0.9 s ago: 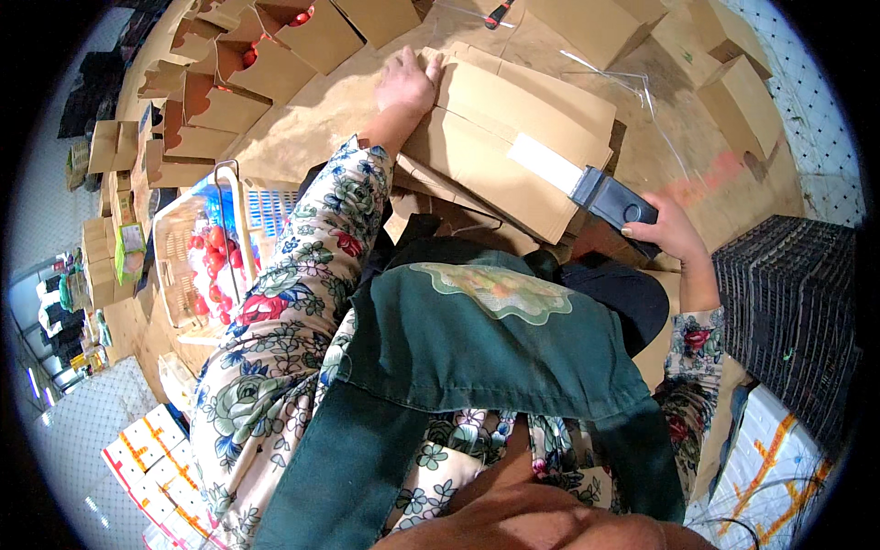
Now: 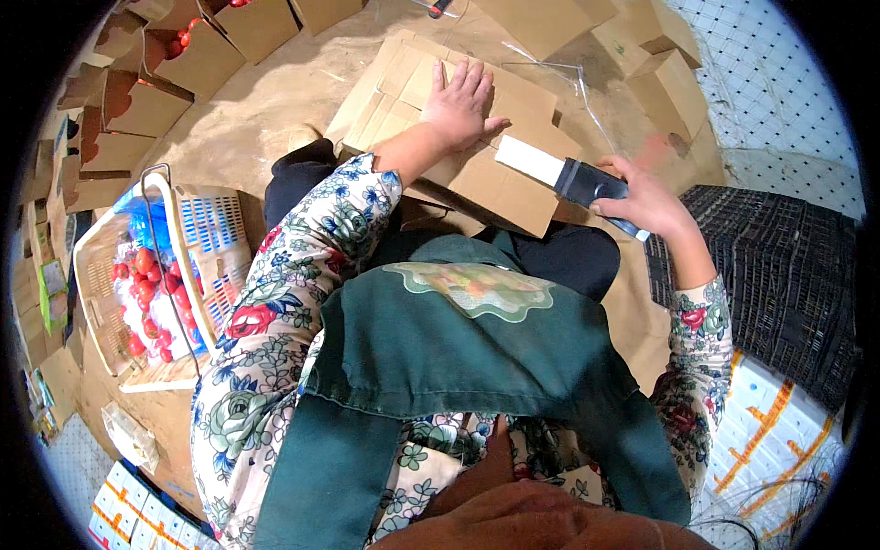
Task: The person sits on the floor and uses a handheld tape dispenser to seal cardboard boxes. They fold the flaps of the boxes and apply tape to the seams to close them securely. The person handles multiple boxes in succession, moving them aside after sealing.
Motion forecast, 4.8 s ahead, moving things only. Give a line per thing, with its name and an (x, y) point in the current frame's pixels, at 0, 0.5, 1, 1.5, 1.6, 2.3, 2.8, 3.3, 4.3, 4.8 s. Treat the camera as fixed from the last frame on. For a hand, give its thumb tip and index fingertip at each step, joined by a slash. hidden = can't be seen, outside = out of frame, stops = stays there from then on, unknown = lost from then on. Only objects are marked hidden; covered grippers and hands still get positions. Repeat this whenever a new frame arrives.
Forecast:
cardboard box with white tape strip: (474, 154) (481, 153) (490, 152) (489, 140) (503, 148) (470, 143) (472, 138) (461, 118) (473, 156) (473, 156)
handheld tape dispenser with white tape: (598, 191) (606, 189) (588, 190) (621, 155) (610, 168) (552, 233) (553, 232) (565, 221) (619, 173) (483, 151)
left hand: (506, 119)/(489, 69) (516, 129)/(495, 72) (517, 143)/(505, 77) (519, 135)/(510, 74) (521, 137)/(509, 73) (548, 172)/(549, 121) (453, 91)/(431, 45) (374, 70)/(383, 88) (465, 128)/(490, 125) (466, 181)/(502, 150)
right hand: (603, 205)/(605, 172) (613, 202)/(609, 169) (564, 175)/(569, 168) (547, 174)/(555, 164) (565, 185)/(575, 175) (543, 195)/(551, 191) (559, 198)/(562, 194) (556, 166)/(563, 167) (673, 186)/(642, 174) (568, 168)/(550, 148)

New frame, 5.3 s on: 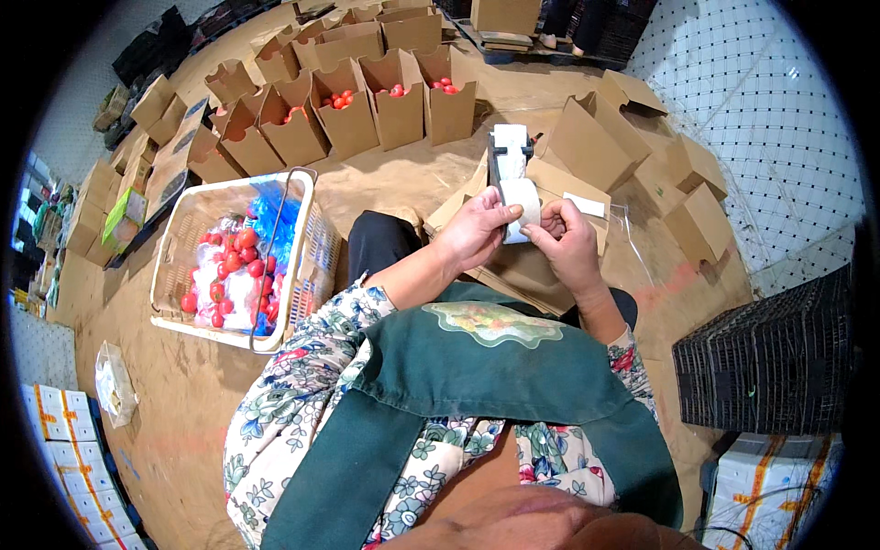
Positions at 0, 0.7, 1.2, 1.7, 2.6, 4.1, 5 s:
handheld tape dispenser with white tape: (512, 187) (507, 180) (498, 167) (491, 188) (491, 197) (457, 180) (451, 203)
left hand: (520, 207)/(528, 190) (515, 208)/(519, 185) (464, 161)/(486, 148) (463, 163)/(493, 157) (464, 167)/(489, 160) (433, 164)/(453, 164) (431, 168)/(448, 168)
right hand: (526, 233)/(549, 222) (521, 217)/(539, 190) (530, 204)/(553, 164) (500, 209)/(515, 194) (507, 207)/(515, 199) (481, 205)/(486, 185) (475, 213)/(474, 202)

